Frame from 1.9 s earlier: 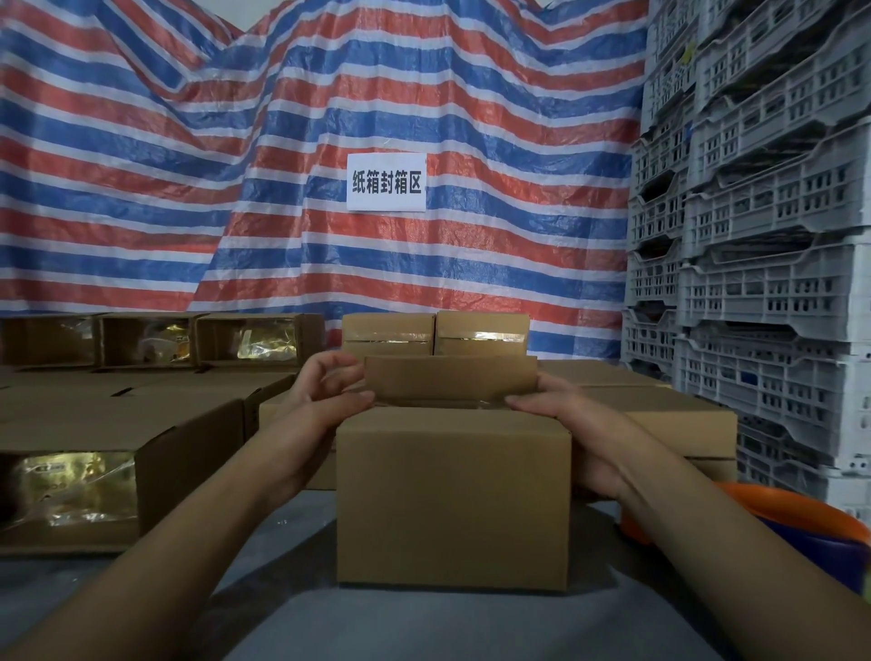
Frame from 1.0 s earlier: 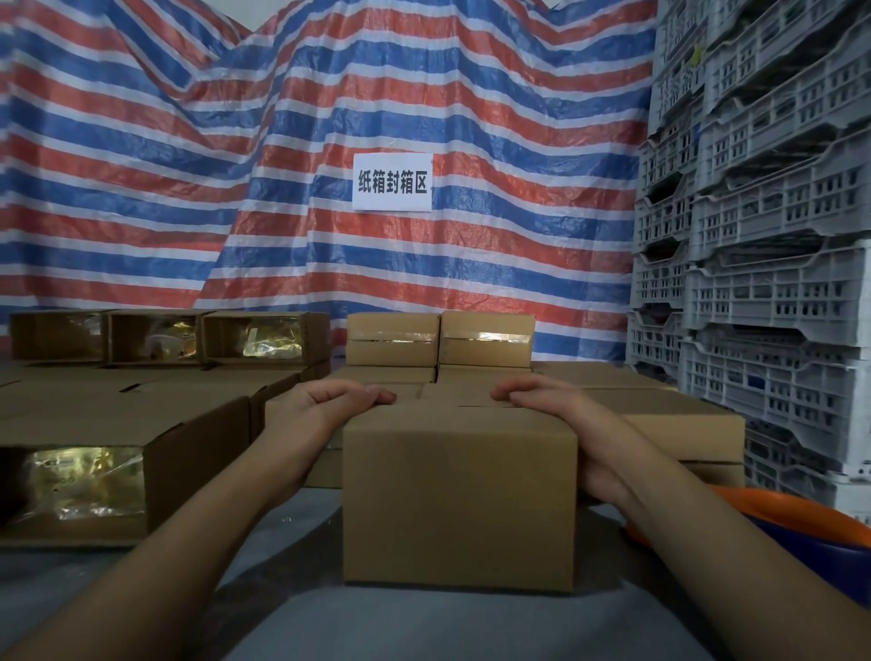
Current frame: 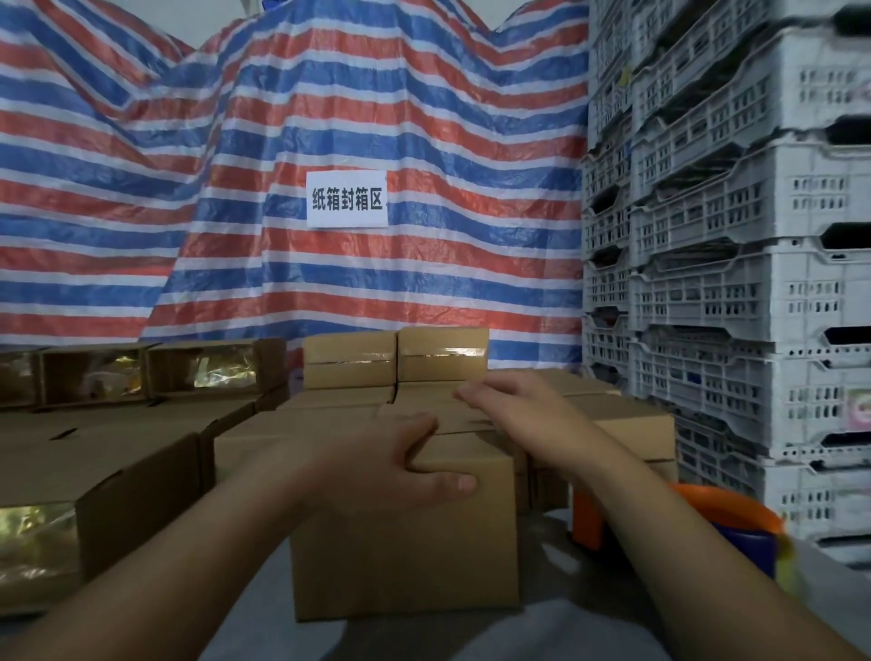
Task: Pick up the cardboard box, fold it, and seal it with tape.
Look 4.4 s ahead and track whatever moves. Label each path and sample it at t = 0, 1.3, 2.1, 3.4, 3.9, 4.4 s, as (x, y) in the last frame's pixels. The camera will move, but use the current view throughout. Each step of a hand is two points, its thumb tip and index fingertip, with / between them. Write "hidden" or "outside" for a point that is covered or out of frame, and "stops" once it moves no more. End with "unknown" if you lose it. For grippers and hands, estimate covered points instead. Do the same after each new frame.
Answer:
brown cardboard box: (406, 525) (423, 544) (421, 533) stops
orange and blue tape dispenser: (714, 534) (646, 528) (505, 339) (496, 368) (467, 392) (467, 393)
left hand: (472, 479)/(456, 409) (480, 480)/(447, 431) (371, 352)/(404, 391) (330, 397)/(336, 381) (288, 432)/(292, 448) (328, 467)/(329, 488)
right hand: (458, 382)/(447, 397) (594, 484)/(665, 516) (449, 255)/(481, 324) (416, 305)/(462, 346) (373, 360)/(421, 377) (379, 360)/(421, 378)

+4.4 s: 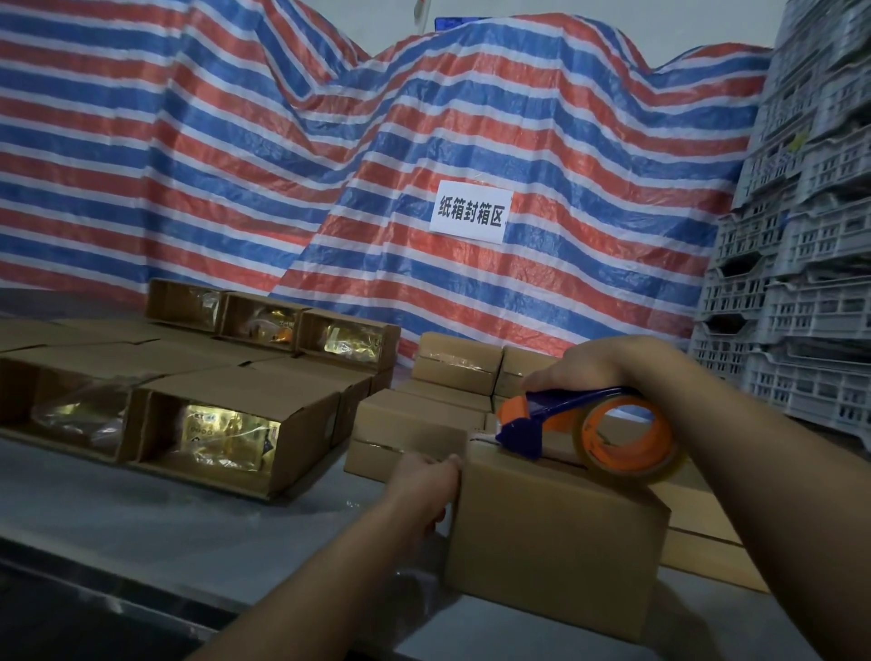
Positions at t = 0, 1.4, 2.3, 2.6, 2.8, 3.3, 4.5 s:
brown cardboard box: (555, 538) (570, 530) (568, 542) stops
orange and blue tape dispenser: (596, 429) (754, 476) (795, 475) (848, 516) (803, 509) (766, 579) (832, 615)
left hand: (452, 453)/(446, 470) (486, 434)/(480, 453) (639, 514)/(607, 453) (638, 514)/(620, 453) (640, 517)/(619, 453) (639, 518)/(618, 453) (642, 519)/(609, 453)
right hand: (516, 377)/(548, 402) (631, 415)/(659, 420) (666, 410)/(686, 422) (693, 452)/(735, 468) (670, 463)/(721, 466) (695, 511)/(724, 519) (628, 383)/(589, 391)

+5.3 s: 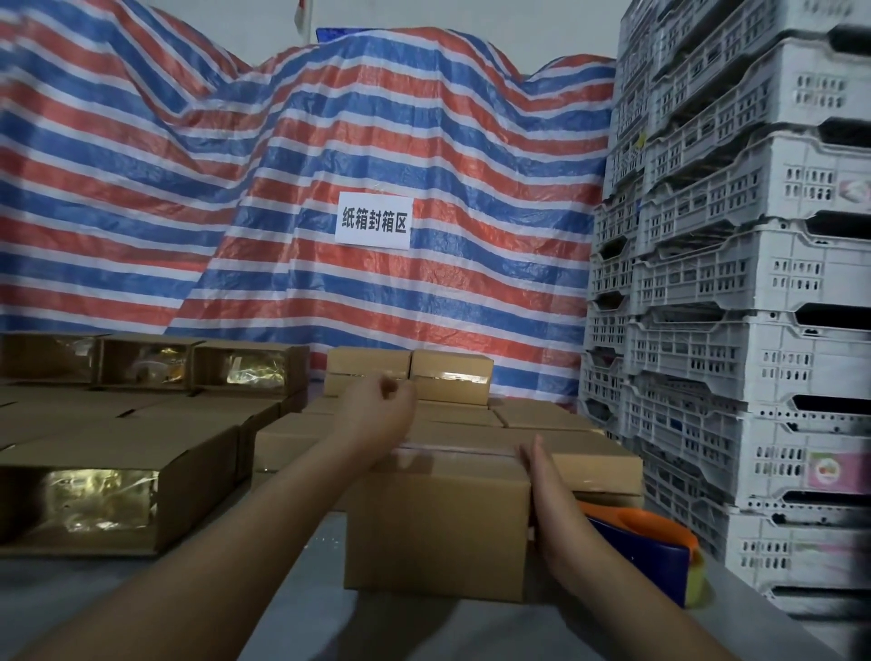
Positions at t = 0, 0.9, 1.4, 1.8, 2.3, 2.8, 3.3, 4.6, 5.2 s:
brown cardboard box: (438, 518) (519, 358) (556, 339) (552, 368) (534, 374) (529, 384) (523, 379) stops
left hand: (411, 381)/(415, 396) (470, 306)/(433, 296) (532, 375)/(508, 292) (542, 380)/(527, 332) (524, 364)/(509, 339) (516, 367)/(502, 365) (490, 298)/(467, 317) (183, 249)/(151, 275) (206, 345)/(225, 321)
right hand: (528, 433)/(495, 459) (560, 352)/(569, 342) (580, 324)/(582, 339) (573, 355)/(577, 368) (553, 353)/(556, 371) (559, 356)/(555, 383) (512, 305)/(523, 322) (256, 272)/(265, 290) (260, 359)/(261, 349)

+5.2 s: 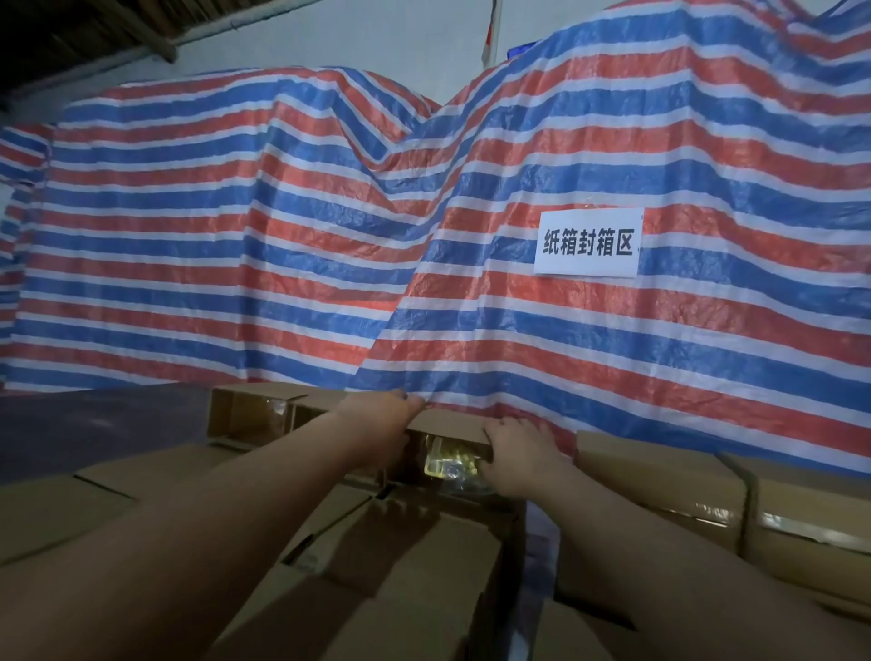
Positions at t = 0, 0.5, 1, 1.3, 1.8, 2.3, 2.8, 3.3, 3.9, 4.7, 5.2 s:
brown cardboard box: (449, 457) (463, 435) (505, 391) (559, 435) outside outside outside outside outside outside outside
left hand: (406, 432)/(430, 394) (417, 403)/(421, 379) (436, 319)/(442, 296) (486, 322)/(554, 275) unknown
right hand: (474, 455)/(475, 437) (514, 412)/(505, 411) (604, 314)/(599, 335) (743, 351)/(798, 390) unknown

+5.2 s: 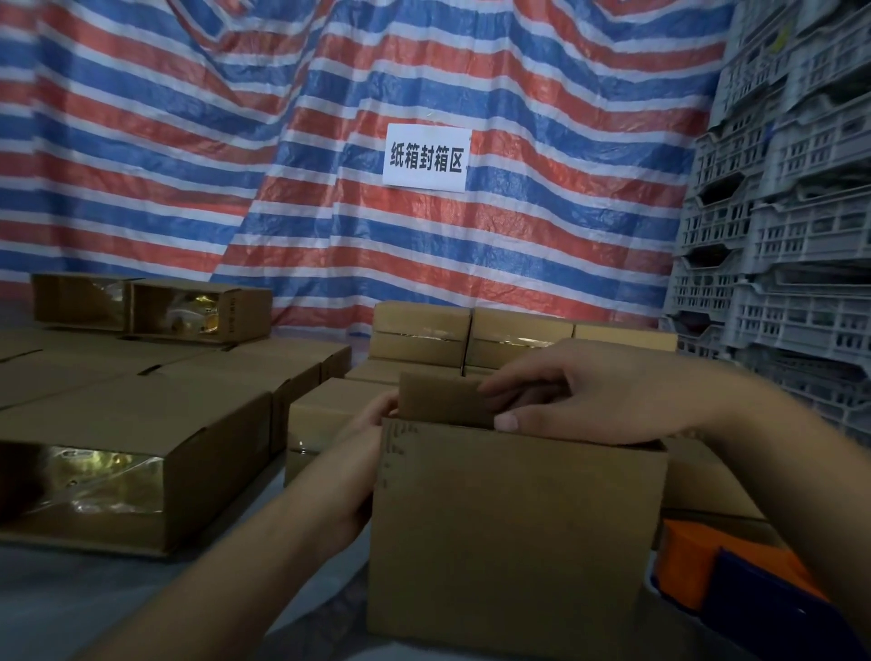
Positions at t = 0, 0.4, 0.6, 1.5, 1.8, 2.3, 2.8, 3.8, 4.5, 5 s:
orange and blue tape dispenser: (755, 593) (755, 593) (755, 593) (755, 593) (755, 593) (755, 593) (755, 593) (755, 593) (755, 593) (782, 616)
brown cardboard box: (514, 525) (511, 521) (507, 519) (509, 518) (508, 519) (502, 530) (503, 531) (498, 535) (503, 553) (500, 559)
left hand: (433, 417)/(433, 389) (414, 415)/(418, 397) (412, 415)/(434, 384) (407, 384)/(441, 398) (414, 383)/(447, 403) (416, 423)/(454, 433) (420, 433)/(409, 354) (499, 400)/(499, 409) (555, 506)/(545, 431) (550, 479)/(543, 431)
right hand: (500, 425)/(462, 393) (635, 402)/(606, 405) (622, 431)/(599, 415) (668, 426)/(570, 443) (667, 427)/(565, 437) (635, 413)/(549, 449) (584, 458)/(569, 441) (581, 446)/(554, 439) (658, 474)/(692, 496) (712, 569)/(790, 594)

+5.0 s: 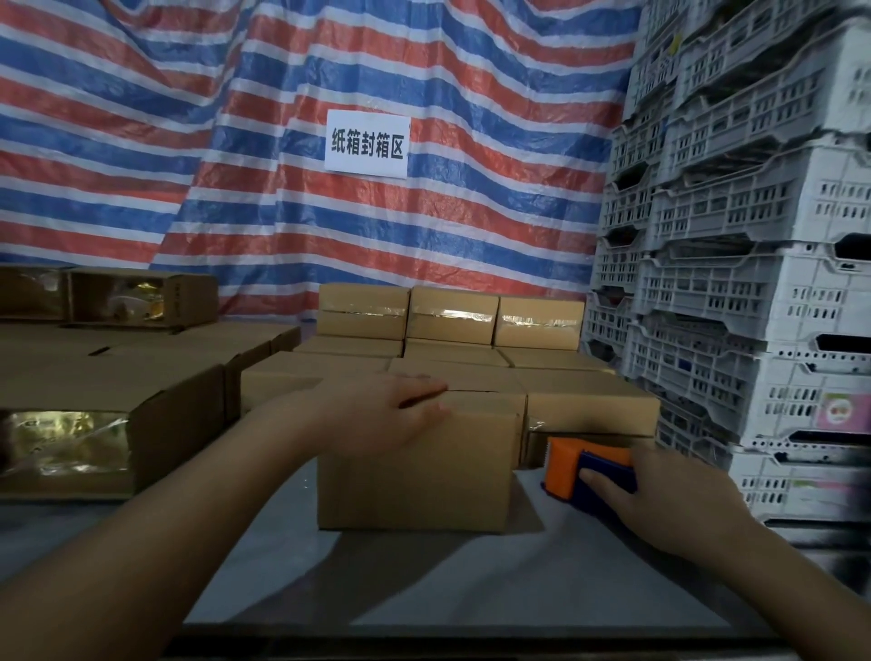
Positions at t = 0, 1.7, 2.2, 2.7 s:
orange and blue tape dispenser: (612, 484) (463, 327) (442, 345) (435, 351)
right hand: (578, 466)/(631, 478) (435, 271)/(431, 291) (393, 297)/(424, 328) (383, 319)/(411, 337)

